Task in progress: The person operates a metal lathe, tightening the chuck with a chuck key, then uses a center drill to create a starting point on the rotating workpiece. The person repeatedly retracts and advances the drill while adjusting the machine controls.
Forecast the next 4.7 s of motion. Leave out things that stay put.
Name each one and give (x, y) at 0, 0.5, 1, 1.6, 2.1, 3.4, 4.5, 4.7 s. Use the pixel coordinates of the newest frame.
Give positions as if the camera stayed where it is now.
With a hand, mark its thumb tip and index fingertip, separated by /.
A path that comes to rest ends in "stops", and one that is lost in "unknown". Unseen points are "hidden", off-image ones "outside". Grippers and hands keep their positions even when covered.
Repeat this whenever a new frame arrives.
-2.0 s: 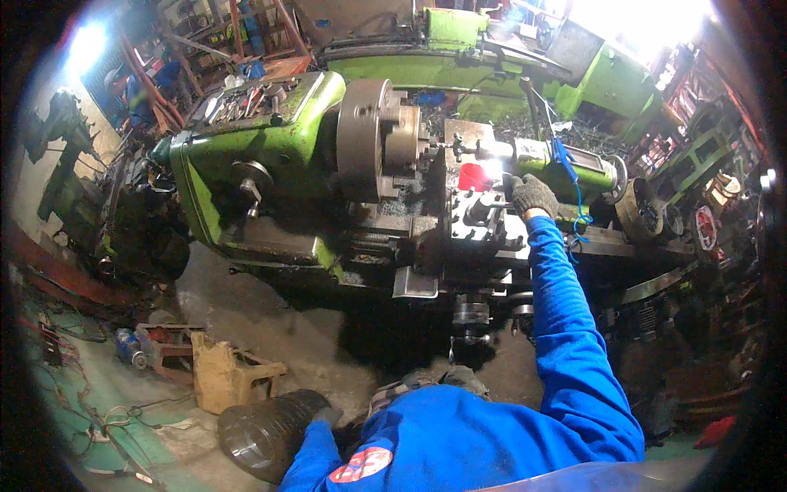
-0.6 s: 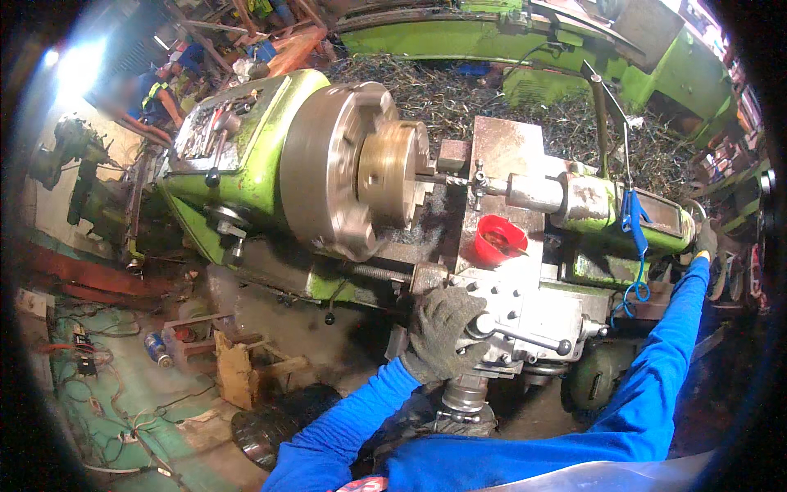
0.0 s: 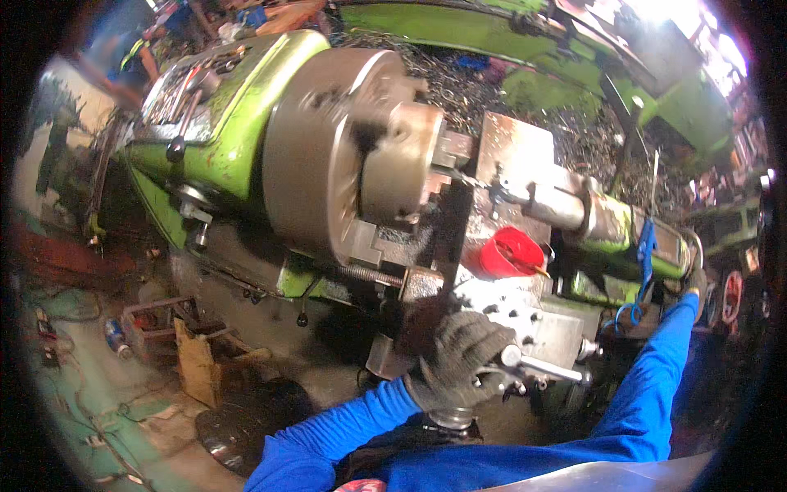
left hand: (502, 374)/(511, 333) (479, 378)/(468, 332) (295, 387)/(285, 381) (330, 376)/(325, 369) (336, 361)/(337, 361) outside/(395, 484) (264, 415)/(468, 480) (387, 396)/(481, 424)
right hand: (694, 258)/(687, 261) (660, 278)/(661, 268) (607, 280)/(607, 284) (615, 286)/(610, 289) (604, 278)/(600, 277) (582, 282)/(577, 266) (591, 286)/(591, 293) (594, 290)/(596, 298)

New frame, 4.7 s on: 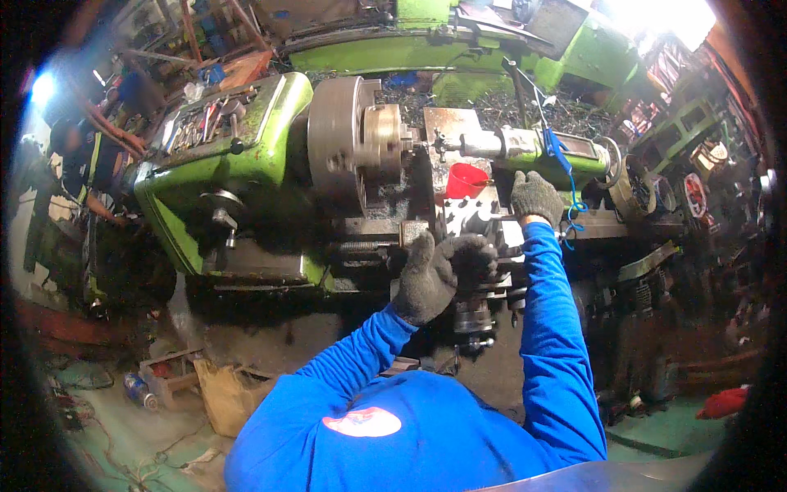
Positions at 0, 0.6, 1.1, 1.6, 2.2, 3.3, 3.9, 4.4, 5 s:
lathe control lever with black knob: hidden hidden (329, 284) (334, 297) (334, 298) (334, 301) (327, 289) (314, 285) (317, 281)
left hand: (418, 230)/(480, 241) (346, 306)/(344, 312) (339, 292)/(328, 290) (362, 321)/(340, 312) (352, 320)/(345, 320) (349, 317)/(338, 319) (328, 298)/(333, 301) (308, 279)/(312, 281) (311, 275)/(314, 282)

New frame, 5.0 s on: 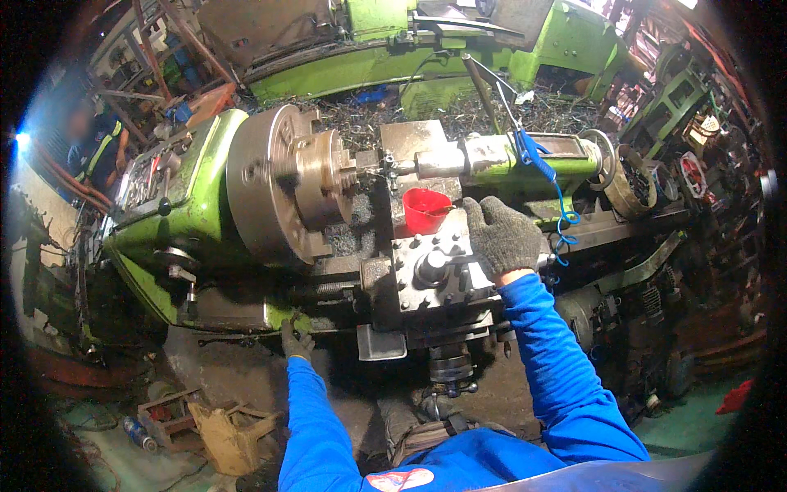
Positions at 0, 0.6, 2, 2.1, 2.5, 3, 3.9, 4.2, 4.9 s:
blue air blow gun: (529, 148) (529, 148) (570, 286) (567, 279) (621, 249) (420, 170) (404, 182) (416, 169) (513, 209)
lathe control lever with black knob: (293, 325) (308, 331) (313, 343) stops
left hand: (282, 321)/(290, 325) (328, 359)/(313, 347) (393, 282)/(419, 247) (421, 288)/(426, 257) (468, 269)/(443, 239) (468, 267)/(452, 250) (468, 269)/(450, 250) (468, 268)/(450, 250) (411, 261)/(401, 246)
right hand: (471, 204)/(488, 220) (491, 207)/(499, 211) (546, 278)/(519, 261) (561, 310)/(532, 301) (617, 275)/(590, 266) (433, 186)/(427, 171) (417, 194)/(414, 185) (432, 184)/(426, 171) (494, 215)/(520, 185)

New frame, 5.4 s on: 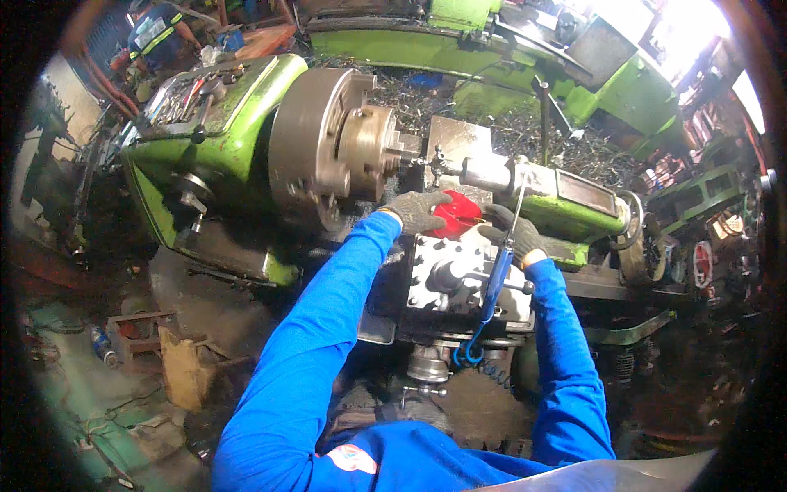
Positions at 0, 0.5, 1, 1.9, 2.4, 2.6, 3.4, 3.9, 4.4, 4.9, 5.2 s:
small red-handled brush: (471, 220) (472, 212) (468, 216) (445, 148) (433, 147) (432, 152) (423, 154) (448, 151) (445, 143) (441, 137) (459, 148)
lathe control lever with black knob: (302, 305) (302, 305) (302, 305) (286, 285) (284, 285) (283, 285) (281, 284) (282, 281) (281, 283) (284, 286) (287, 292)
left hand: (444, 223)/(448, 198) (436, 228)/(435, 216) (434, 222)/(431, 207) (280, 287)/(285, 287) (271, 286)/(286, 289) (274, 284)/(287, 289) (270, 281)/(286, 288) (270, 279)/(288, 288) (271, 282)/(286, 287) (277, 287)/(282, 287) (279, 301)/(284, 296)
right hand: (486, 227)/(494, 212) (483, 230)/(480, 219) (501, 215)/(504, 211) (482, 162)/(480, 150) (461, 145)/(458, 136) (461, 150)/(460, 143) (443, 148)/(445, 143) (469, 144)/(468, 140) (465, 131)/(464, 131) (460, 135)/(459, 130) (471, 141)/(470, 139)

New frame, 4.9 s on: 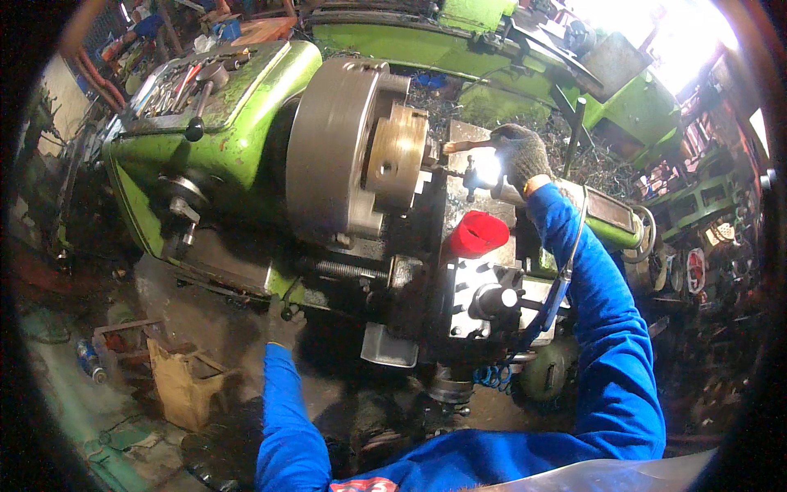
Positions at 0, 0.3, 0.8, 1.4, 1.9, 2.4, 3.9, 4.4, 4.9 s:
small red-handled brush: (469, 145) (487, 158) (467, 158) (467, 166) (462, 162) (486, 163) (486, 237) stops
lathe control lever with black knob: (288, 303) (290, 308) (291, 306) (291, 306) (291, 306) (291, 300) (304, 322) stops
left hand: (279, 304)/(283, 302) (280, 318)/(284, 311) (293, 341)/(299, 340) (297, 353)/(302, 354) (308, 358)/(310, 361) (293, 312)/(280, 306) (329, 367)/(323, 363) (337, 357)/(333, 352) (417, 327)/(408, 308)
right hand: (494, 145)/(491, 139) (505, 153)/(502, 150) (485, 161)/(488, 149) (484, 161)/(488, 155) (479, 168)/(481, 156) (512, 159)/(508, 156) (597, 296)/(598, 290) (647, 255)/(640, 258) (646, 246)/(642, 244)

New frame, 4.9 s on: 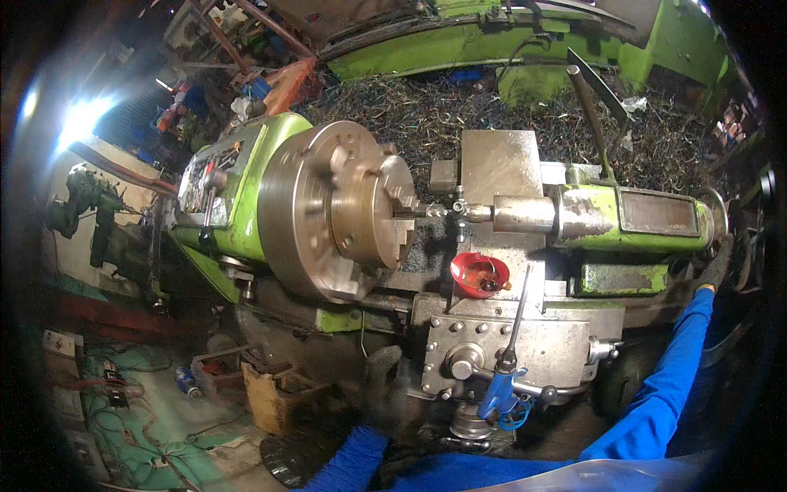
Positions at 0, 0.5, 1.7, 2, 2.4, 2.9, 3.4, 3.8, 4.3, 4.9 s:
tailstock handwheel: (713, 229) (712, 225) (715, 215) (716, 214) (709, 216) (712, 226) (712, 229) (712, 229) (735, 238) (733, 229)
left hand: (408, 373)/(399, 356) (449, 184)/(439, 173) (465, 366)/(448, 319) (470, 364)/(445, 309) (467, 362)/(444, 309) (441, 371)/(412, 328) (374, 422)/(362, 404) (396, 420)/(391, 397) (473, 390)/(472, 342) (472, 390)/(470, 357)
right hand: (727, 236)/(724, 231) (722, 229)/(721, 224) (727, 221)/(721, 221) (721, 218)/(714, 226) (722, 209)/(714, 227) (715, 252)/(710, 247) (682, 369)/(679, 369) (693, 339)/(694, 338) (739, 240)/(743, 229) (735, 231)/(728, 228)

